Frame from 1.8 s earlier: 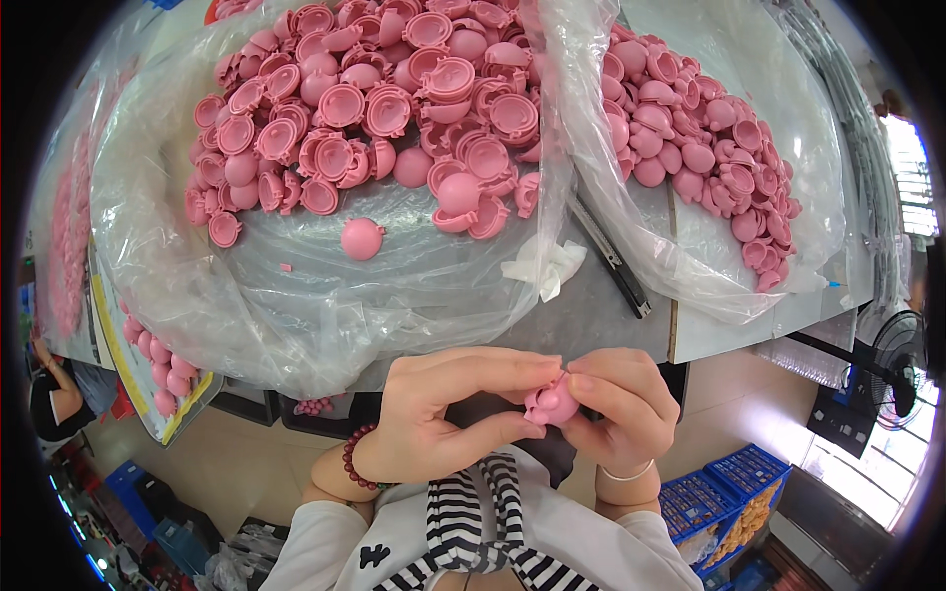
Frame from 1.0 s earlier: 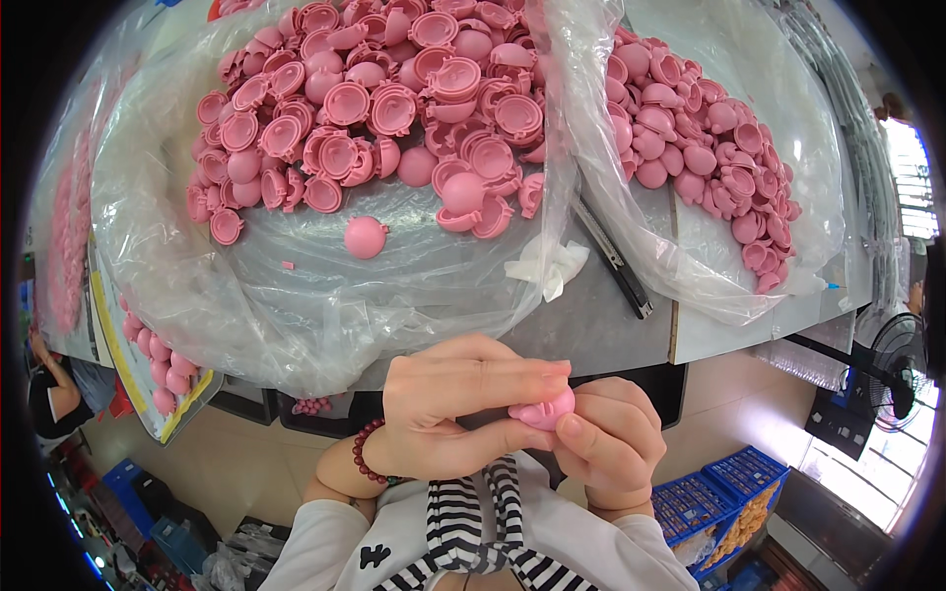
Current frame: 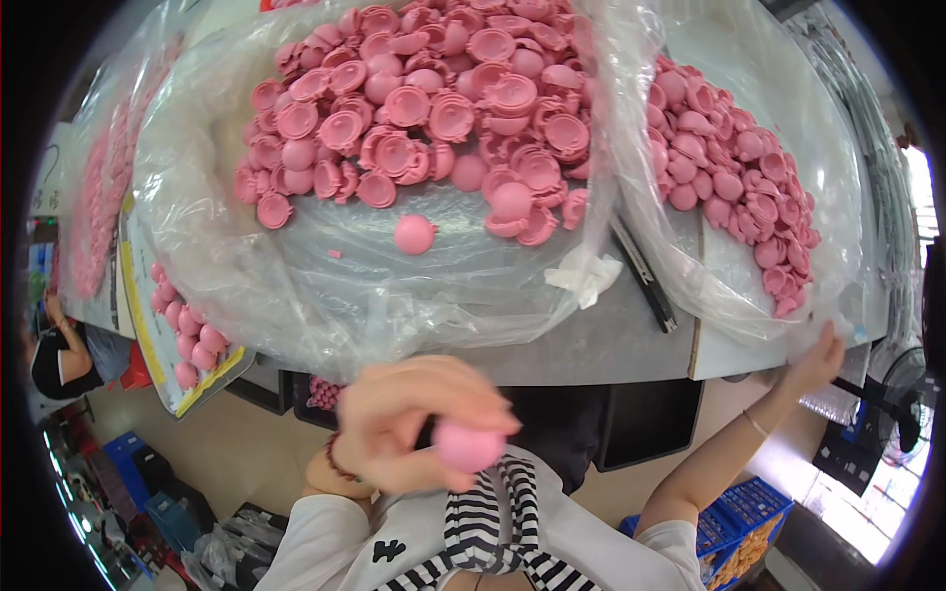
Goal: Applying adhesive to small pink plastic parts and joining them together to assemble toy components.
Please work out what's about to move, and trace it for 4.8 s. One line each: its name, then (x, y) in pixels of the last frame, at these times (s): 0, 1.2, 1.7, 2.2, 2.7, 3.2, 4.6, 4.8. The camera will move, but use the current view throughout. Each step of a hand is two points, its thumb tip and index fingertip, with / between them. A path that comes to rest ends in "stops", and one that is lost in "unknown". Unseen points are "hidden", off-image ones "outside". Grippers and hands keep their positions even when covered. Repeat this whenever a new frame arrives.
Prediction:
glue bottle with blue nozzle: (820, 325) (704, 382) (746, 365) (796, 389) (716, 411) (693, 411) (687, 456) (685, 458)
pink plastic half shell: (414, 233) (608, 401) hidden hidden hidden hidden hidden hidden
pink plastic half shell: hidden hidden hidden (378, 214) (552, 407) (563, 403) (567, 401) (557, 390)
left hand: (467, 498)/(470, 415) (466, 331)/(459, 278) (521, 492)/(530, 488) (372, 213)/(373, 190) (540, 396)/(568, 368) (551, 419)/(582, 357) (547, 427)/(563, 365) (541, 418)/(547, 360)
right hand: (831, 326)/(825, 324) (704, 405)/(698, 343) (748, 400)/(738, 337) (778, 422)/(777, 367) (708, 448)/(706, 364) (665, 458)/(686, 371) (660, 540)/(668, 411) (656, 535)/(661, 416)

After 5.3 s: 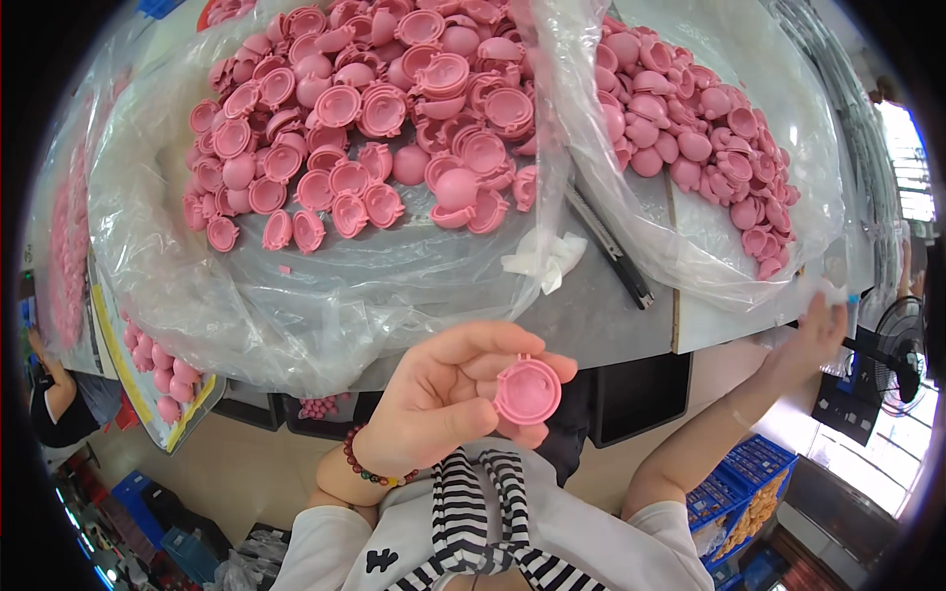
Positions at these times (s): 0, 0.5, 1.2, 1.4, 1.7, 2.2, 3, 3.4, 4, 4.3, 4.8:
glue bottle with blue nozzle: (828, 297) (815, 268) stops
pink plastic half shell: (528, 390) (540, 418) (539, 416) (542, 418) (541, 420) (539, 414) (546, 394) (551, 395) (540, 385) (463, 402) (491, 427)
pink plastic half shell: hidden hidden hidden hidden hidden (710, 225) (564, 391) (568, 392) (543, 395) (465, 406) (492, 430)
left hand: (498, 408)/(521, 330) (515, 458)/(539, 376) (515, 448)/(538, 379) (517, 453)/(540, 385) (520, 453)/(540, 388) (516, 449)/(534, 380) (538, 411)/(541, 359) (550, 420)/(555, 368) (544, 427)/(554, 364) (402, 418)/(511, 366) (490, 481)/(516, 397)
right hand: (819, 294)/(834, 296) (667, 144)/(682, 85) (695, 138)/(687, 104) (612, 138)/(604, 105) (672, 139)/(677, 117) (697, 252)/(711, 224) (558, 406)/(575, 365) (557, 402)/(581, 367) (555, 413)/(564, 405) (811, 325)/(824, 329) (803, 265)/(802, 266)

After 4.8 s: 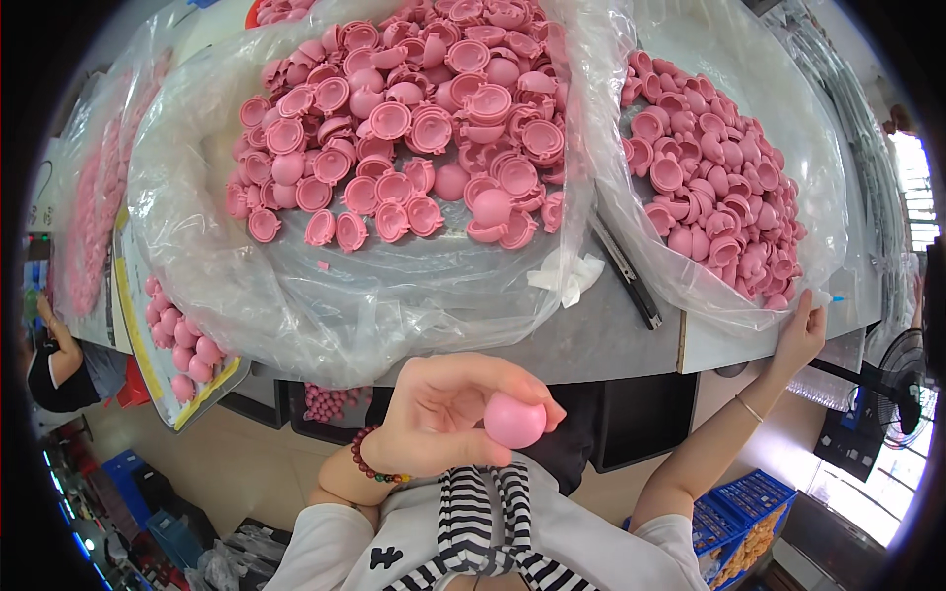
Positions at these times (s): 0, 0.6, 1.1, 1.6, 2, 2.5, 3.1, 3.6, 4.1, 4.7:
glue bottle with blue nozzle: (816, 297) (586, 326) (607, 452) (626, 330) (634, 329) (657, 390) (645, 402) (699, 441) (654, 474) (662, 455)
crumpled white tissue: (568, 275) (554, 284) (534, 378) (589, 268) stops
pink plastic half shell: (514, 418) (498, 390) (536, 361) (317, 380) hidden hidden hidden hidden hidden hidden
pink plastic half shell: (514, 421) (498, 393) (410, 391) (317, 383) hidden hidden hidden hidden hidden hidden
pink plastic half shell: (350, 230) (350, 230) (350, 230) (350, 230) (350, 230) (342, 266) (519, 391) (556, 403) (552, 402) (539, 398)
left hand: (508, 469)/(538, 392) (515, 422)/(500, 355) (529, 393)/(530, 351) (341, 383)/(267, 352) (241, 303)/(214, 275) (316, 263)/(321, 254) (519, 382)/(534, 343) (526, 420)/(564, 355) (528, 437)/(554, 365) (522, 434)/(538, 366)
right hand: (807, 297)/(806, 298) (574, 343)/(586, 303) (581, 462)/(580, 415) (610, 338)/(616, 309) (626, 337)/(621, 304) (658, 404)/(629, 362) (671, 436)/(622, 373) (686, 503)/(690, 411) (638, 550)/(638, 437) (648, 524)/(646, 409)

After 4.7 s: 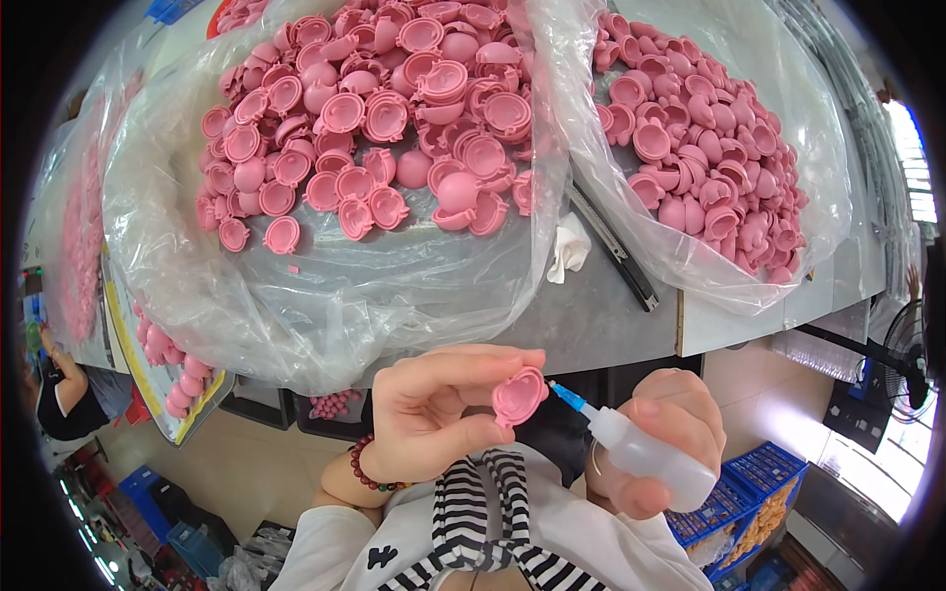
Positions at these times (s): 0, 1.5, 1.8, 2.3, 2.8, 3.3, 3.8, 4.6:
glue bottle with blue nozzle: (653, 460) (825, 264) (825, 264) (825, 264) (825, 264) (825, 264) (825, 264) (605, 306)
pink plastic half shell: (519, 396) (503, 400) (515, 381) (553, 403) (566, 389) (539, 429) (506, 428) (499, 409)
pink plastic half shell: hidden (564, 330) (585, 338) (576, 403) (569, 399) (541, 433) (507, 430) (498, 413)
left hand: (505, 434)/(515, 363) (497, 444)/(489, 369) (514, 425)/(507, 354) (546, 424)/(556, 377) (564, 443)/(578, 357) (531, 490)/(558, 410) (475, 465)/(536, 394) (512, 472)/(515, 383)
right hand: (638, 536)/(637, 406) (578, 350)/(579, 316) (585, 363)/(594, 319) (562, 421)/(578, 377) (566, 410)/(592, 398) (703, 369)/(723, 365) (813, 267)/(820, 266) (603, 328)/(609, 278)

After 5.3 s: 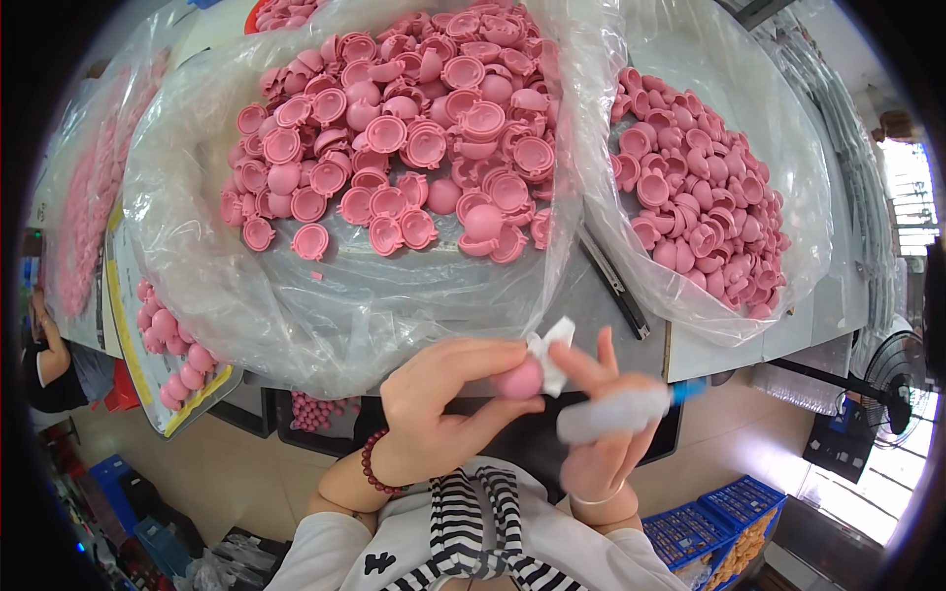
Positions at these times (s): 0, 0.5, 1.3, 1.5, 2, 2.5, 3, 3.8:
glue bottle with blue nozzle: (613, 414) (618, 323) (597, 413) (604, 399) (647, 462) (641, 457) (642, 452) (783, 332)
crumpled white tissue: (551, 352) (599, 272) stops
pink plastic half shell: (517, 377) (156, 320) hidden hidden hidden hidden hidden hidden
pink plastic half shell: (517, 380) (156, 321) hidden hidden hidden hidden hidden hidden
pink plastic half shell: (310, 241) (310, 241) (526, 386) (530, 380) (534, 402) (534, 399) (521, 391) (537, 403)
left hand: (522, 400)/(511, 358) (172, 313)/(143, 301) (521, 421)/(531, 421) (530, 432)/(538, 418) (519, 442)/(530, 370) (517, 435)/(527, 369) (511, 428)/(513, 368) (530, 445)/(529, 384)
right hand: (622, 434)/(587, 382) (635, 336)/(625, 285) (625, 439)/(602, 375) (622, 428)/(609, 360) (636, 536)/(635, 423) (633, 529)/(617, 417) (619, 507)/(623, 409) (806, 315)/(830, 325)

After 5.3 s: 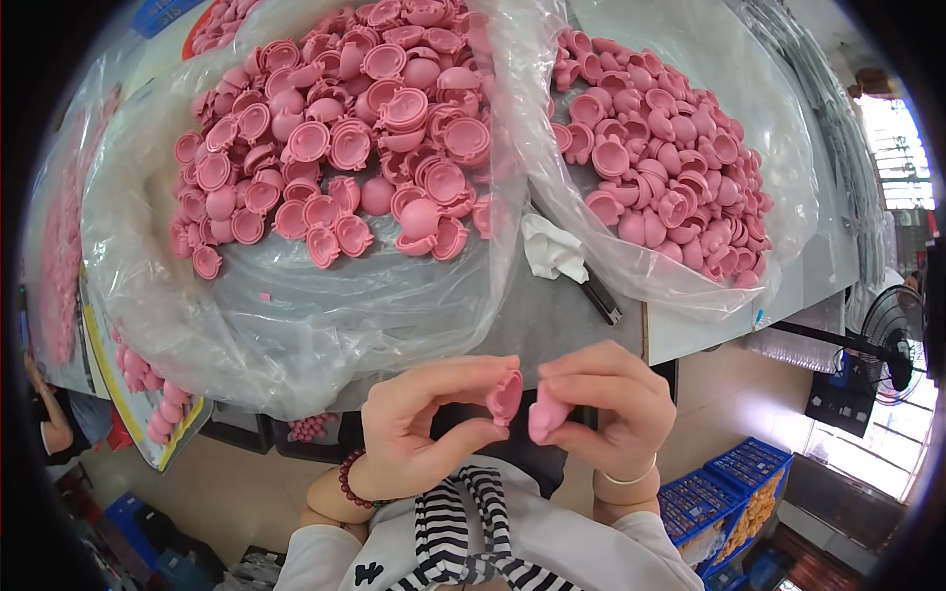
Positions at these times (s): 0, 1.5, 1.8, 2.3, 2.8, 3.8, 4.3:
glue bottle with blue nozzle: (764, 300) (765, 296) (776, 352) (650, 398) (568, 403) (620, 481) (619, 471)
pink plastic half shell: (506, 396) (461, 428) (156, 408) hidden hidden hidden hidden
pink plastic half shell: (547, 412) (462, 429) (157, 409) hidden hidden hidden hidden
pink plastic half shell: (322, 247) (322, 247) (322, 247) (318, 245) (509, 435) (506, 400) (507, 405)
left hand: (495, 426)/(495, 363) (419, 450)/(495, 413) (150, 400)/(134, 373) (336, 273)/(330, 235) (512, 446)/(508, 408) (490, 441)/(498, 365) (493, 443)/(501, 371)
right hand: (538, 414)/(552, 372) (765, 293)/(768, 268) (779, 356)/(785, 331) (675, 435)/(675, 331) (582, 435)/(568, 353) (606, 569)/(599, 436) (614, 558)/(597, 426)

